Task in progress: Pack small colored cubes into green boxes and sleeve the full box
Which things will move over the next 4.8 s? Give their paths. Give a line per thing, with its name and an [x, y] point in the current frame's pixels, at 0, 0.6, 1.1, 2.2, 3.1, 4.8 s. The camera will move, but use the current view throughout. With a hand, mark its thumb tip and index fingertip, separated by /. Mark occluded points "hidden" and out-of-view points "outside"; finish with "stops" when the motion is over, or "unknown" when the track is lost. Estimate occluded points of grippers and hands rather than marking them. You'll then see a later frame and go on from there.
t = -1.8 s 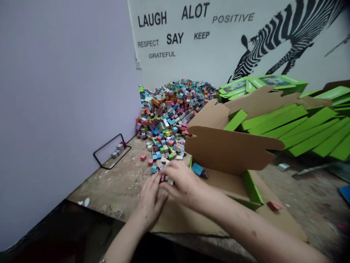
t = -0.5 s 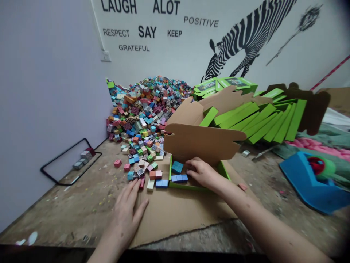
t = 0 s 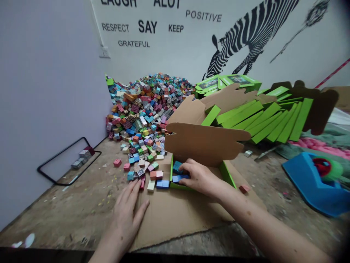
dark blue cube block: [179, 178] [172, 175] stops
dark blue patterned cube: hidden [190, 169] [185, 169] [185, 164] [181, 162] [179, 174]
left hand: [145, 200]/[142, 180] [145, 201]/[141, 180] [146, 201]/[142, 181] [145, 200]/[142, 181] [145, 200]/[142, 181] [121, 196]/[121, 182]
right hand: [182, 180]/[180, 172] [194, 170]/[191, 164] [187, 163]/[184, 165] [186, 167]/[183, 161] [185, 165]/[180, 161] [168, 222]/[162, 212]

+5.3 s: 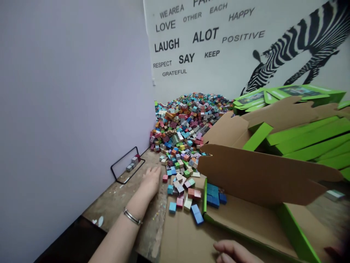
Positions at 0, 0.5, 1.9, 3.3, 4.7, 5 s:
pinkish red cube: [168, 178] [181, 187] [227, 202] hidden hidden hidden
white, pink and brown cube cluster: hidden hidden [181, 189] [181, 181] [217, 210] [215, 209]
left hand: [158, 174]/[163, 167] [179, 193]/[175, 177] [219, 225]/[216, 206] [185, 221]/[189, 216] [188, 232]/[189, 221] [188, 232]/[190, 222]

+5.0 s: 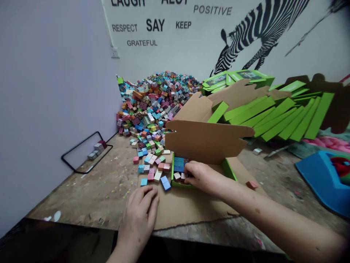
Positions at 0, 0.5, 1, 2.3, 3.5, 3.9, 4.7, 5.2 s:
right hand: [186, 180]/[187, 177] [184, 175]/[187, 175] [173, 167]/[175, 167] [179, 175]/[176, 175] [175, 177]/[174, 178] [175, 175]/[174, 176] [179, 171]/[174, 173] [178, 179]/[175, 174]

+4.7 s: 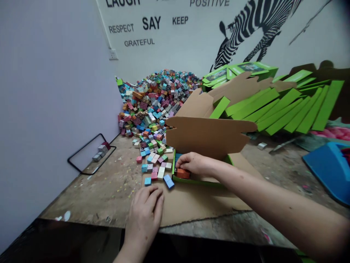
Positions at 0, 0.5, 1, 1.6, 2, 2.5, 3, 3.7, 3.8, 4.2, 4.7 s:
light blue cube: [148, 182] [148, 182] [148, 182] [148, 182] [150, 186] [184, 192] [195, 179] [191, 180] [190, 180] [193, 182] [193, 182]
left hand: [161, 198]/[164, 191] [160, 198]/[163, 191] [161, 198]/[163, 191] [152, 197]/[152, 188] [148, 189]/[150, 180] [174, 205]/[170, 184] [189, 192]/[187, 183] [191, 192]/[189, 180] [190, 193]/[189, 180] [185, 191]/[188, 180] [184, 185]/[190, 180]
right hand: [181, 169]/[177, 171] [181, 177]/[178, 173] [189, 175]/[194, 183] [191, 187]/[189, 189] [180, 199]/[180, 201] [192, 196]/[182, 187] [198, 182]/[192, 178] [196, 182]/[194, 182] [195, 182]/[193, 184] [197, 172]/[191, 176] [195, 166]/[188, 165]

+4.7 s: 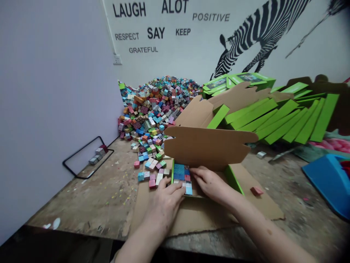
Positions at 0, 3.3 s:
left hand: [182, 193]/[188, 188] [152, 157]/[147, 145]

